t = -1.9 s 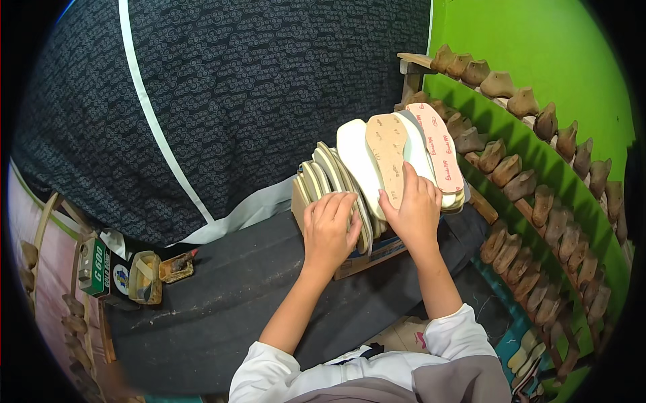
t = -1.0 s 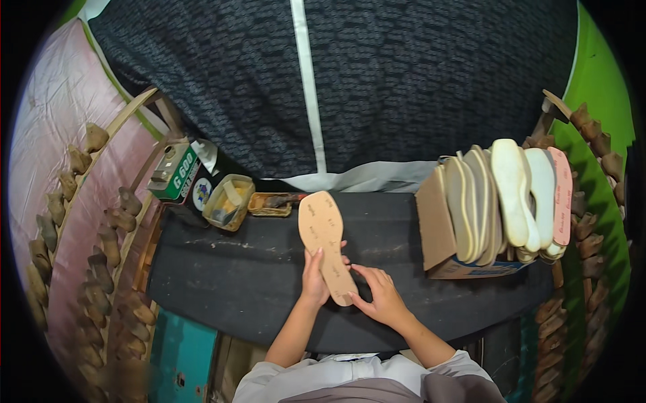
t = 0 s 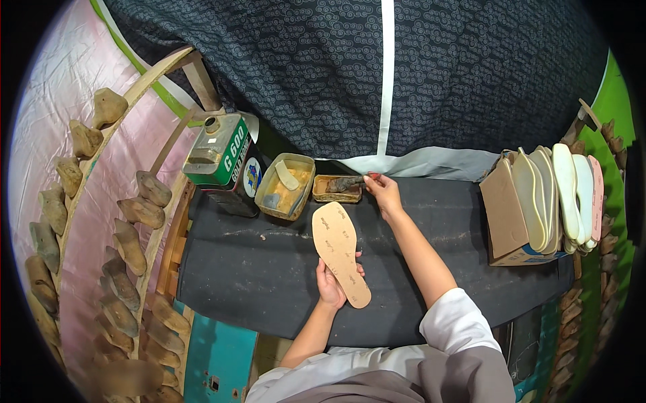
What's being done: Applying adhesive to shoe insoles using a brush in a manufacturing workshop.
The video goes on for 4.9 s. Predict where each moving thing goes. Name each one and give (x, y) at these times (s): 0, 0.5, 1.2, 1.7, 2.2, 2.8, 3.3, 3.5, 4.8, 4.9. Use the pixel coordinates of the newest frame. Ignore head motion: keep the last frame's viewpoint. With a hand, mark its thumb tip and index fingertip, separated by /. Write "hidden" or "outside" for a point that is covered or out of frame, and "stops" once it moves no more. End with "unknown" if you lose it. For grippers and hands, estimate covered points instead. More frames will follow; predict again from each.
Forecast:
glue brush: (353, 181) (351, 178) (360, 173) (365, 172) (365, 227) (357, 237) (359, 234) (350, 265) (351, 253) (344, 266)
right hand: (366, 177)/(366, 174) (358, 176)/(355, 169) (368, 170)/(365, 164) (373, 170)/(371, 164) (373, 257)/(375, 249) (367, 268)/(365, 256) (370, 263)/(367, 252) (362, 286)/(359, 278) (362, 277)/(357, 272) (359, 287)/(354, 281)

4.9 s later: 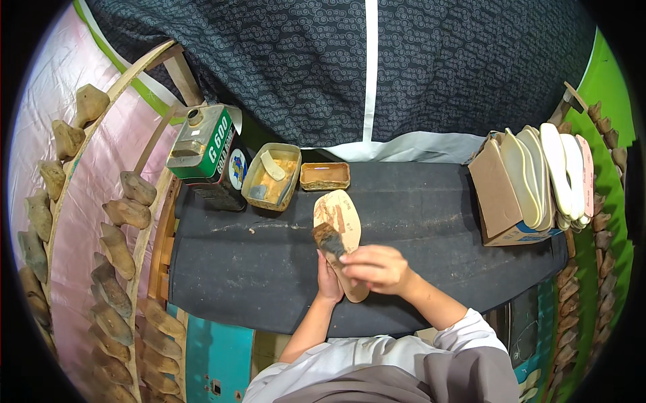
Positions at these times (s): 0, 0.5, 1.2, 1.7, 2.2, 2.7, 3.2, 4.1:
tan printed insole: (340, 245) (337, 245) (333, 240) (331, 219) (325, 213) (316, 210) (301, 206) (297, 207)
glue brush: (338, 251) (358, 224) (360, 235) (358, 266) (367, 266) (359, 283) (375, 270) (379, 278)
left hand: (313, 251)/(342, 241) (311, 253)/(346, 240) (309, 250)/(338, 233) (306, 231)/(343, 212) (300, 223)/(332, 199) (291, 221)/(325, 194) (279, 220)/(306, 190) (273, 223)/(293, 190)
right hand: (354, 274)/(349, 267) (366, 253)/(364, 241) (369, 270)/(365, 256) (369, 302)/(367, 293) (377, 302)/(376, 292) (373, 320)/(372, 308) (385, 309)/(386, 300) (388, 319)/(387, 305)

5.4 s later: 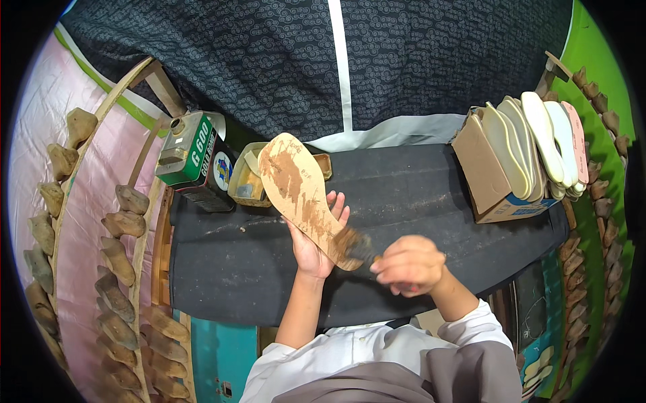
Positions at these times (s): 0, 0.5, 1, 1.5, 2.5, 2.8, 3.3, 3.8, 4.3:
tan printed insole: (305, 203) (303, 205) (311, 205) (321, 205) (351, 212) (355, 214) (353, 216) stops
glue brush: (367, 255) (370, 258) (356, 271) (358, 277) (384, 245) (386, 245) (397, 230) (398, 216) (385, 252)
left hand: (283, 216)/(313, 189) (281, 218)/(313, 192) (285, 223)/(323, 196) (292, 221)/(334, 197) (316, 220)/(359, 206) (320, 222)/(364, 212) stops
right hand: (384, 289)/(380, 277) (385, 285)/(381, 281) (377, 304)/(370, 287) (376, 308)/(370, 297) (396, 285)/(397, 272) (400, 285)/(397, 270) (408, 274)/(404, 259) (411, 266)/(410, 248) (401, 299)/(397, 281)

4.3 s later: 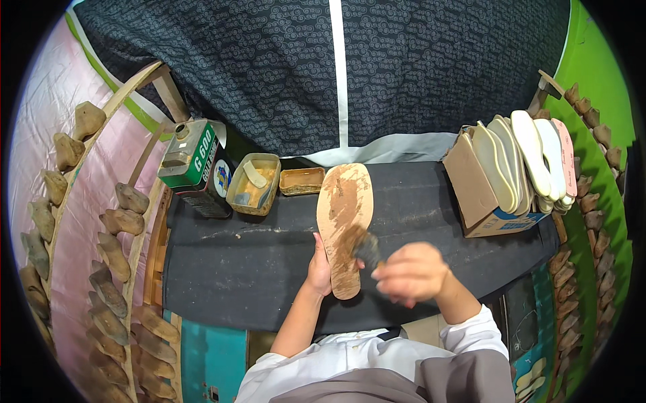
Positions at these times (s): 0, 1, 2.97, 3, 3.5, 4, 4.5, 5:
tan printed insole: (344, 230) (354, 238) (359, 238) (357, 236) (340, 229) (353, 237) (288, 249) (269, 249)
glue brush: (372, 257) (382, 243) (396, 227) (386, 240) (424, 246) (416, 238) (326, 180) (315, 179)
left hand: (313, 232)/(356, 223) (320, 237)/(365, 229) (322, 235)/(363, 230) (321, 234)/(360, 229) (303, 231)/(341, 217) (318, 240)/(352, 231) (275, 258)/(301, 242) (267, 260)/(294, 244)
right hand: (387, 302)/(384, 285) (390, 285)/(391, 270) (401, 259)/(403, 254) (393, 272)/(394, 266) (436, 265)/(439, 254) (430, 248)/(432, 239) (336, 190)/(336, 182) (320, 188)/(320, 180)

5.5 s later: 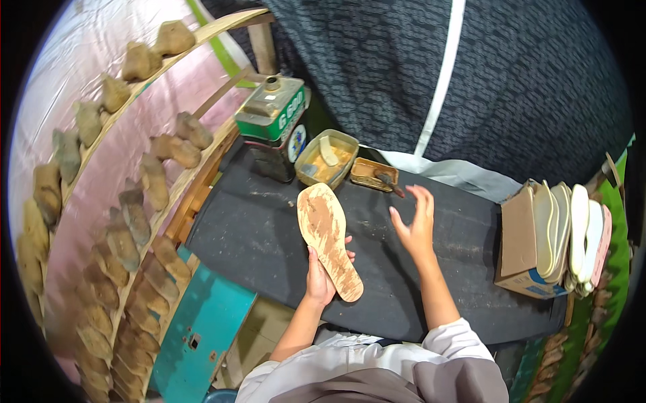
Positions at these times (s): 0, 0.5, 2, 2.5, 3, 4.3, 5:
tan printed insole: (328, 240) (272, 345) outside outside outside hidden hidden
left hand: (307, 246)/(337, 232) (285, 320)/(281, 294) outside outside outside (343, 301)/(344, 298) (454, 257)/(454, 256)
right hand: (394, 212)/(411, 189) (327, 332)/(322, 296) outside (283, 399)/(268, 396) (282, 400)/(263, 394) (396, 311)/(402, 311) (563, 259)/(582, 254)

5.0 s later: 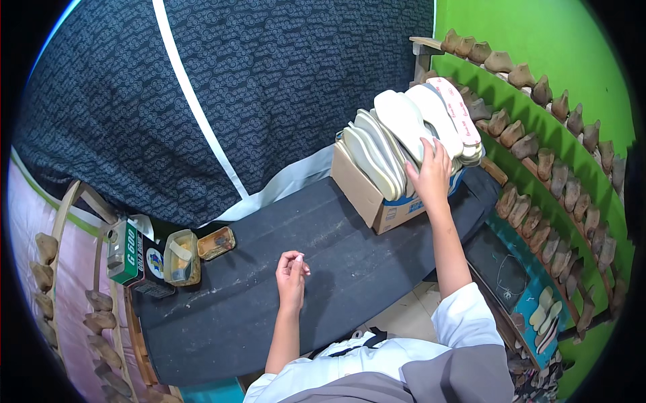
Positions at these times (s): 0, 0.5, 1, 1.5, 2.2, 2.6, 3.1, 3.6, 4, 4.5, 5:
glue brush: (221, 245) (221, 245) (221, 245) (221, 245) (221, 245) (220, 242) (214, 246) (214, 245) (210, 244) (198, 247) (181, 285)
white and tan insole: (406, 126) (403, 124) (308, 188) (245, 310) (218, 302) (212, 294) (211, 291) (211, 290) (211, 290) (210, 290) (209, 285)
left hand: (299, 257)/(300, 255) (295, 259)/(298, 258) (292, 270)/(294, 266) (259, 309)/(249, 298) (206, 308)/(230, 290) (202, 296)/(229, 284) (202, 295)/(230, 283) (203, 295)/(230, 283) (204, 294)/(231, 283) (202, 295)/(230, 283) (201, 297)/(224, 280)
right hand: (412, 162)/(426, 139) (415, 150)/(429, 130) (366, 218)/(356, 206) (298, 310)/(289, 315) (234, 255)/(234, 230) (227, 246)/(227, 237) (226, 251)/(222, 242) (229, 254)/(220, 247) (224, 252)/(218, 242) (218, 259)/(206, 249) (207, 299)/(189, 290)

